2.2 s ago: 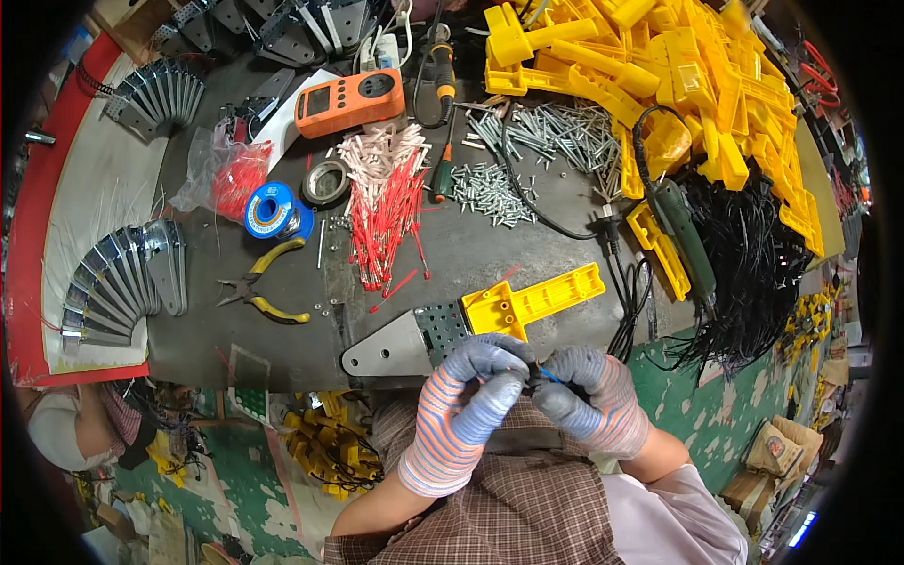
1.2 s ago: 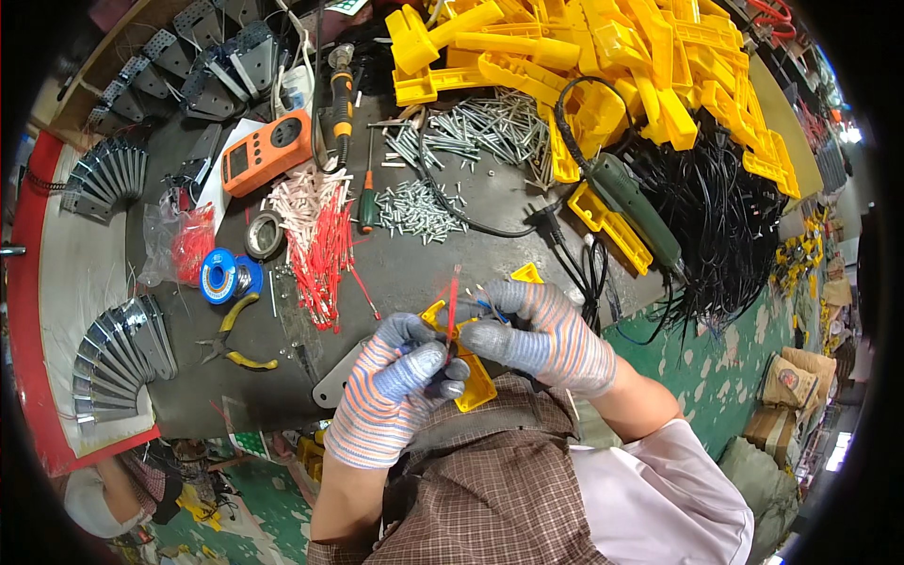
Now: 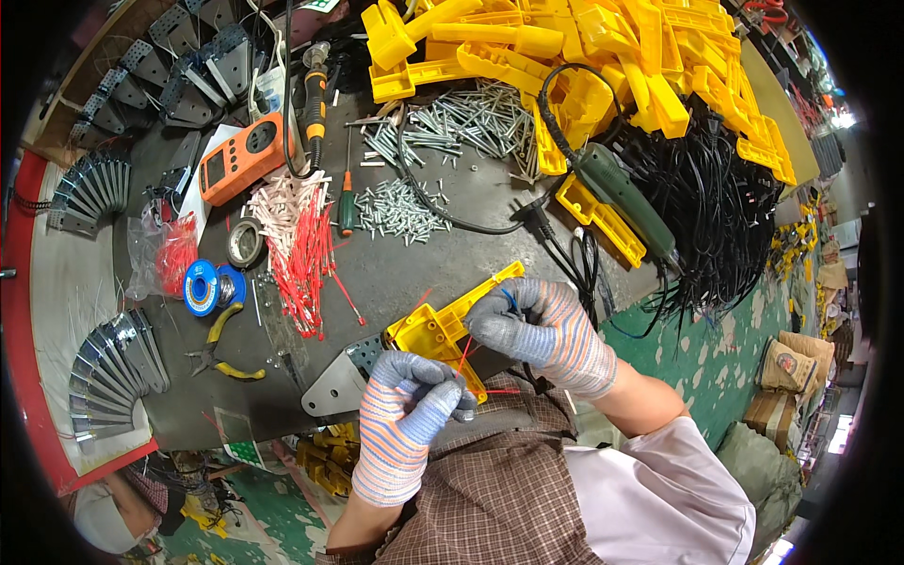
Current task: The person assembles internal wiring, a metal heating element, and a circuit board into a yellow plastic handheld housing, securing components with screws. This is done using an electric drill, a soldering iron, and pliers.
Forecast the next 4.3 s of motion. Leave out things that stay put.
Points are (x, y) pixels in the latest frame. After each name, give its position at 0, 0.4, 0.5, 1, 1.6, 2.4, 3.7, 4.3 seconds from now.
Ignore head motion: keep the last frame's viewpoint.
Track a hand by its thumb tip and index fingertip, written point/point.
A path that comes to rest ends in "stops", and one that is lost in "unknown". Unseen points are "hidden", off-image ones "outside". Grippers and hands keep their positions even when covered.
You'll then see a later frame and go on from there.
yellow plastic housing with metal heating element: (427, 333) (439, 339) (434, 340) (442, 347) stops
black power cord with plug: (582, 268) (584, 268) (582, 267) (579, 280) (580, 280) (586, 274) (572, 283) (571, 277)
left hand: (454, 391)/(434, 375) (417, 312)/(412, 291) (413, 311)/(410, 298) (412, 324)/(414, 310) (427, 320)/(425, 316) (425, 325)/(421, 321) (410, 346)/(398, 329) (417, 352)/(407, 342)
right hand: (478, 331)/(471, 334) (468, 329)/(468, 320) (449, 325)/(453, 314) (419, 319)/(429, 309) (448, 293)/(452, 297) (465, 318)/(460, 295) (425, 345)/(428, 327) (435, 340)/(432, 333)

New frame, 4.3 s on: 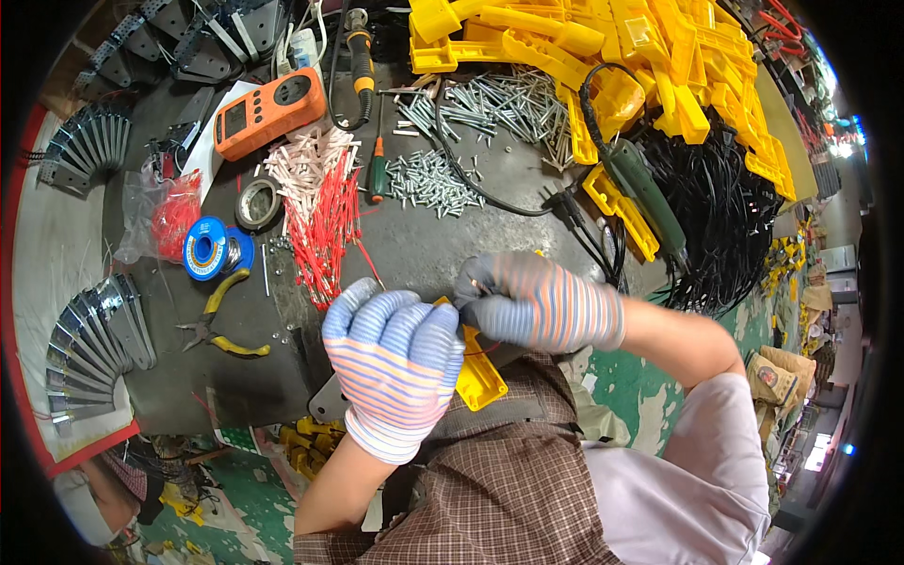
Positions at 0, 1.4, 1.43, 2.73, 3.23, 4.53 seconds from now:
black power cord with plug: (610, 257) (613, 255) (612, 249) (614, 281) stops
left hand: (449, 328)/(443, 315) (450, 303)/(437, 297) (450, 299)/(438, 295) (458, 331)/(447, 305) (461, 345)/(453, 319) (456, 334)/(444, 326)
right hand: (471, 315)/(465, 308) (488, 272)/(484, 254) (497, 253)/(494, 236) (489, 346)/(489, 324) (494, 343)/(484, 320) (487, 328)/(479, 313)

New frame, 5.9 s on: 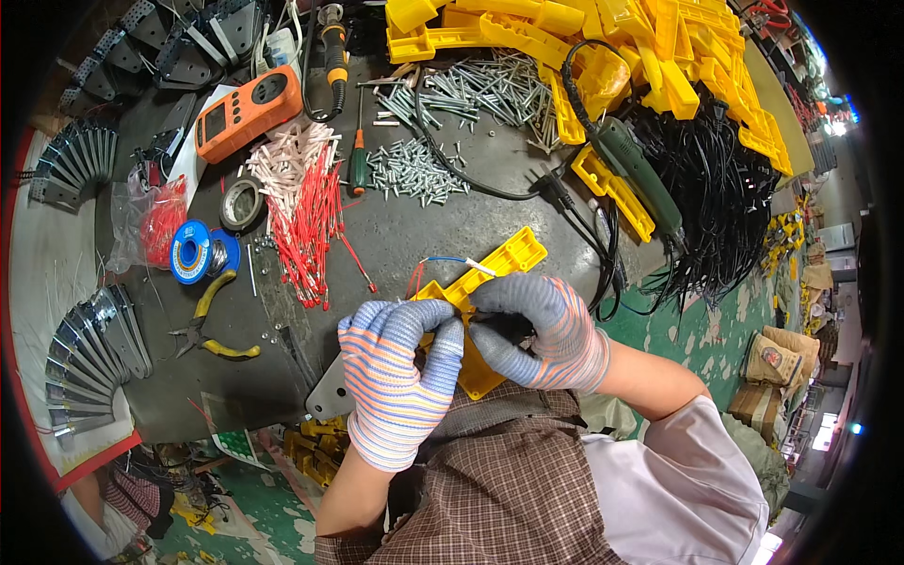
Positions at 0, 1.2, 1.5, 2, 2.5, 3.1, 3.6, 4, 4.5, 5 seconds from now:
yellow plastic housing with metal heating element: (463, 314) (463, 314) (460, 300) (455, 295) (442, 324) (414, 336) stops
black power cord with plug: (610, 258) (607, 252) (608, 249) (618, 262) (622, 249) (567, 208) (504, 210) (528, 235) (599, 250) (599, 250)
black and orange soldering iron: (335, 51) (335, 51) (335, 51) (335, 51) (335, 51) (335, 51) (335, 51) (335, 51) (335, 51) (582, 120)
short piece of solder wire: hidden hidden hidden hidden hidden hidden hidden (292, 328) (315, 347) (406, 336)
left hand: (453, 329)/(442, 317) (452, 320)/(439, 310) (450, 326)/(447, 314) (454, 326)/(450, 315) (420, 338)/(420, 332) (203, 354)/(199, 345) (141, 280)/(140, 275) (315, 365)/(302, 350) (293, 385)/(282, 384) (398, 371)/(376, 378)
right hand: (478, 337)/(466, 305) (482, 317)/(477, 290) (490, 336)/(501, 305) (558, 338)/(560, 320) (539, 288)/(537, 266) (577, 262)/(578, 235) (479, 301)/(459, 277) (393, 392)/(369, 351) (404, 120)/(401, 112) (513, 139)/(513, 104)

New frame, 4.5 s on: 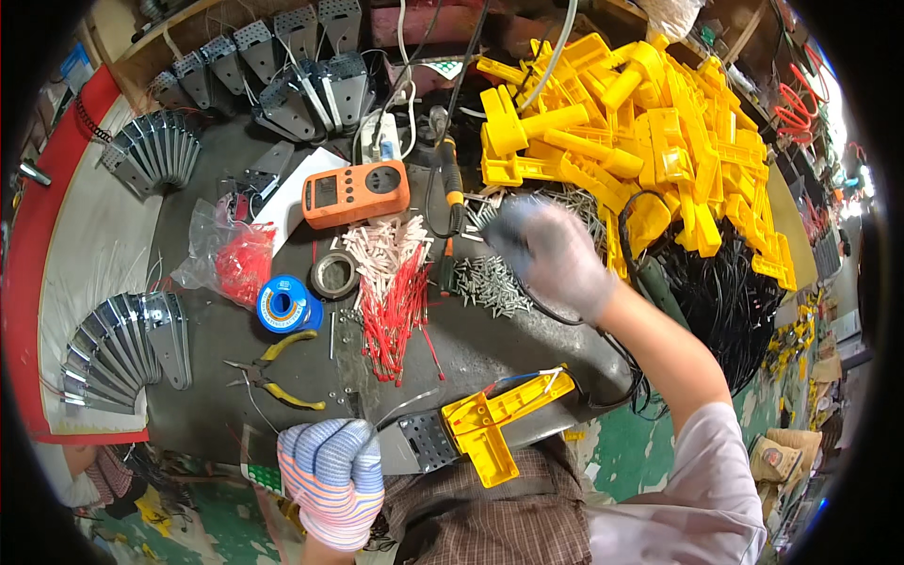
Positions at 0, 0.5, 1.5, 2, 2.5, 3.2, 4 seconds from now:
black and orange soldering iron: (451, 169) (637, 290) (646, 375) (648, 376) (677, 400) (662, 408) (661, 408)
short piece of solder wire: (395, 411) (469, 415) (477, 409) (479, 407) (510, 434) (496, 435) (496, 434)
left hand: (365, 438)/(361, 435) (453, 441)/(438, 444) (472, 431)/(465, 437) (473, 430)/(468, 432) (491, 473)/(487, 473) (488, 455)/(484, 457) (489, 455)/(483, 456)
right hand: (496, 242)/(494, 233) (588, 289)/(594, 266) (641, 380)/(657, 341) (633, 380)/(638, 365) (686, 407)/(696, 355) (652, 419)/(669, 385) (658, 420)/(671, 382)

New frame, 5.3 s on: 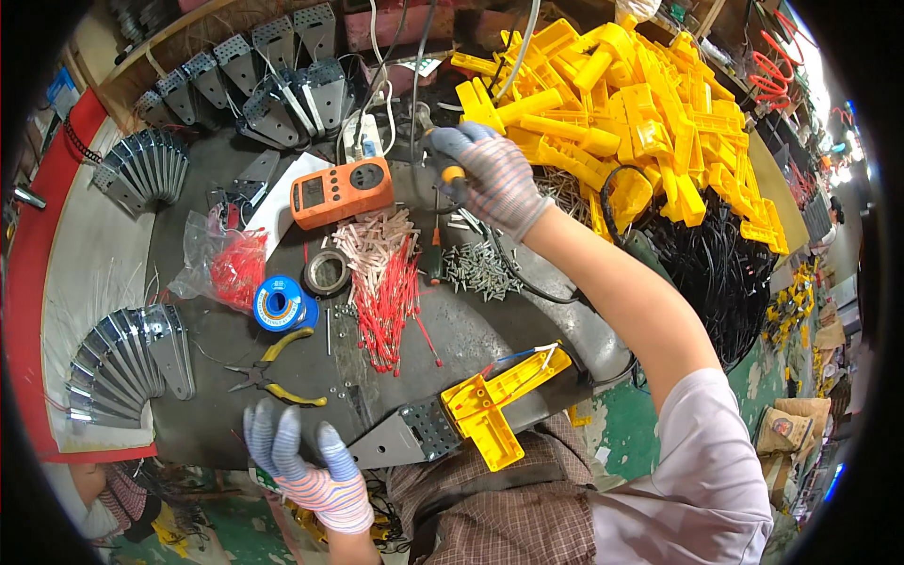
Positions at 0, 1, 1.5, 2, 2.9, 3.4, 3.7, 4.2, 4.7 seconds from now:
yellow plastic housing with metal heating element: (472, 405) (472, 405) (504, 412) stops
black power cord with plug: (621, 370) (651, 339) (657, 348) (641, 339) (634, 349) stops
left hand: (320, 425)/(289, 414) (493, 364)/(489, 341) (512, 396)/(503, 389) (508, 387)/(509, 376) (500, 384)/(498, 370) (494, 387)/(492, 373) (487, 384)/(486, 370) stops
right hand: (444, 177)/(433, 141) (557, 362)/(559, 346) (582, 367)/(580, 352) (555, 381)/(551, 372) (545, 389)/(548, 363) (514, 412)/(523, 395) (517, 407)/(525, 392) (520, 410)/(526, 396) (452, 284)/(449, 275)

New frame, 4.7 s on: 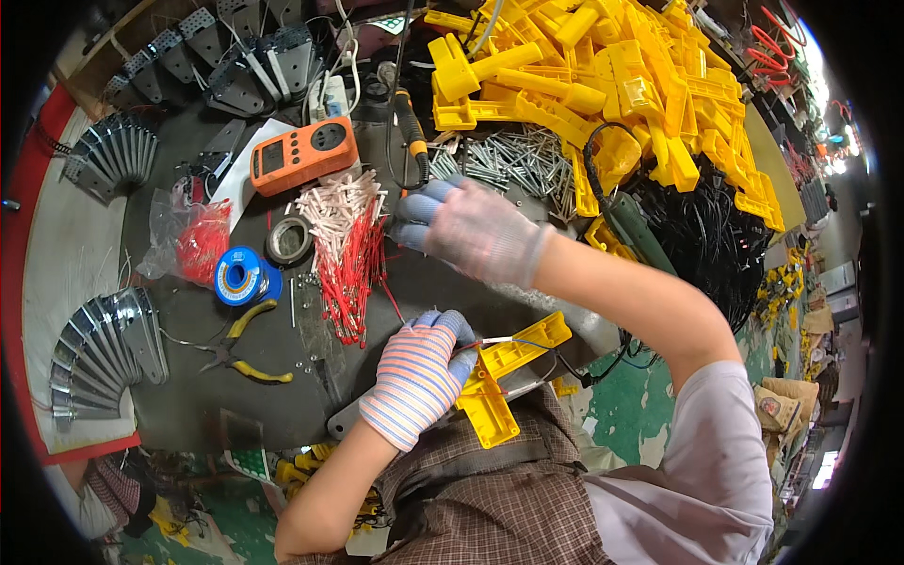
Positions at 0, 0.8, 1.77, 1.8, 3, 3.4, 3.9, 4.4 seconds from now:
yellow plastic housing with metal heating element: (480, 379) (484, 377) (473, 370) (471, 365) (452, 370) (403, 361) (426, 364) (435, 363)
black power cord with plug: (621, 353) (621, 353) (621, 353) (621, 353) (628, 311) (629, 310) (587, 265) (617, 276)
green and orange screwdriver: (397, 226) (583, 346) hidden hidden (423, 227) stops
left hand: (470, 355)/(461, 340) (465, 348)/(460, 334) (617, 426)/(609, 406) (614, 424)/(605, 408) (445, 417)/(415, 360) (386, 404)/(359, 349) (407, 408)/(387, 346) (423, 407)/(400, 337)
right hand: (426, 244)/(423, 235) (602, 343)/(551, 364) (586, 487)/(555, 469) (579, 483)/(548, 466) (592, 388)/(597, 365) (590, 366)/(576, 352) (565, 333)/(550, 319) (558, 334)/(562, 328)

